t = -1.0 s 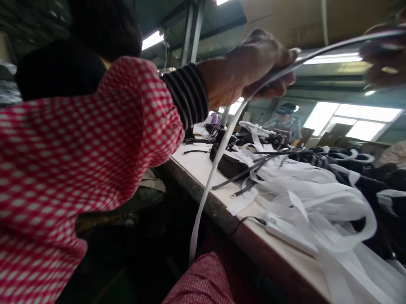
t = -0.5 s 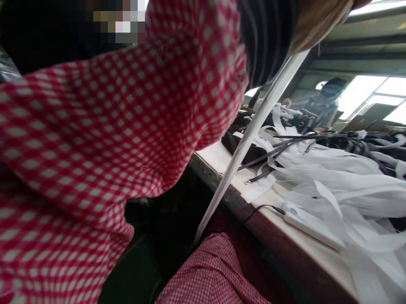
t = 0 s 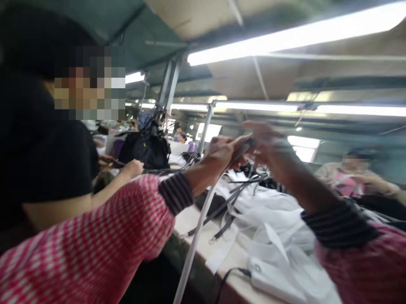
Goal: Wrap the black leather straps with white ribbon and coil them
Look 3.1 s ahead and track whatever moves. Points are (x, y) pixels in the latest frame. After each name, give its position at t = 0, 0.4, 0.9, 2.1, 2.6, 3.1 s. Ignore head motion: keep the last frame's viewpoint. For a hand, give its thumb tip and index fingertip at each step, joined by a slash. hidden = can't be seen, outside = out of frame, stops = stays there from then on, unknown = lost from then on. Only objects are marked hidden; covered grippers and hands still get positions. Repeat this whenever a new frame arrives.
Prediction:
black leather strap in white sleeve: (213, 190) (239, 190) (284, 192) (251, 230) (234, 250) (215, 222)
left hand: (248, 136)/(253, 154) (261, 160)/(266, 176) (327, 170)/(309, 163) (241, 229)/(235, 255) (225, 258)/(217, 271) (208, 233)/(205, 250)

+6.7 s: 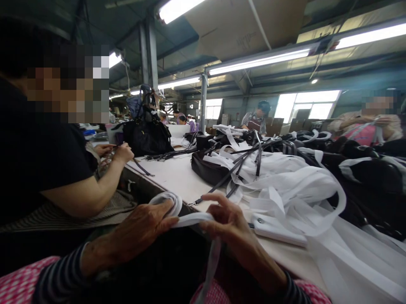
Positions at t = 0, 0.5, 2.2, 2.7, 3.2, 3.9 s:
black leather strap in white sleeve: (173, 211) (177, 207) outside outside outside outside
left hand: (179, 217)/(175, 221) (178, 181)/(192, 193) outside outside unknown
right hand: (199, 223)/(199, 202) (192, 207)/(180, 218) outside outside outside outside

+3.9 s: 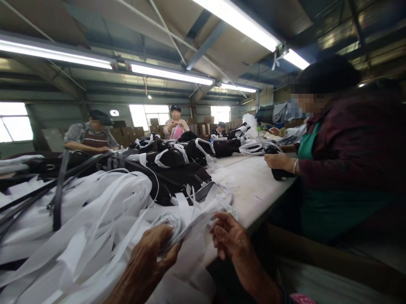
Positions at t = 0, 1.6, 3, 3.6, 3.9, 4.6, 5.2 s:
black leather strap in white sleeve: (174, 228) (174, 230) (155, 224) (142, 246) (136, 261) (143, 250) (148, 245)
right hand: (217, 225)/(215, 219) (178, 234)/(181, 238) (223, 183)/(224, 184) (194, 229)/(175, 225) (176, 270)/(165, 270) (155, 261)/(160, 265) (161, 255)/(163, 261)

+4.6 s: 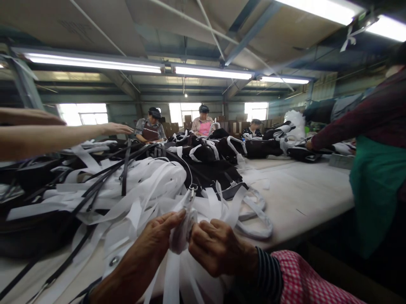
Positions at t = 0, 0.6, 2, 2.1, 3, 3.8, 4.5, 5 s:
black leather strap in white sleeve: (183, 228) (186, 226) (192, 227) (191, 226) (189, 236) stops
right hand: (192, 240)/(196, 246) (197, 237)/(197, 243) (194, 225)/(199, 227) (192, 224)/(200, 225) (193, 225)/(199, 230) (191, 227)/(196, 231) (189, 227)/(191, 220) (197, 237)/(201, 235)

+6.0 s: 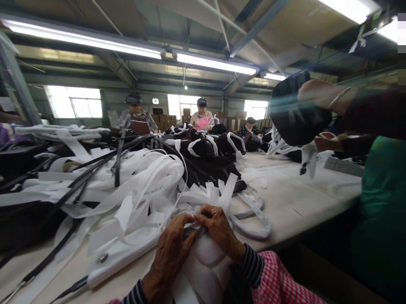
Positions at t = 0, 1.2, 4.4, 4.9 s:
left hand: (195, 229)/(195, 222) (176, 233)/(181, 229) outside outside
right hand: (195, 215)/(201, 222) (207, 215)/(205, 213) unknown

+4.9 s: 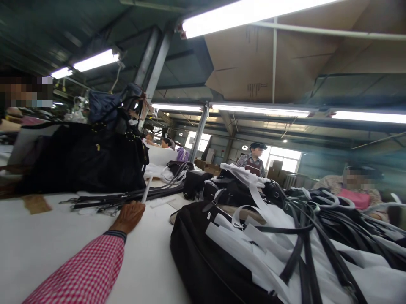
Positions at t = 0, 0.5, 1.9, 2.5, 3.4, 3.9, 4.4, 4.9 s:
white ribbon tie strip: (147, 191) (128, 255) outside outside outside outside outside outside
left hand: (142, 212)/(143, 213) (112, 293)/(114, 300) outside unknown

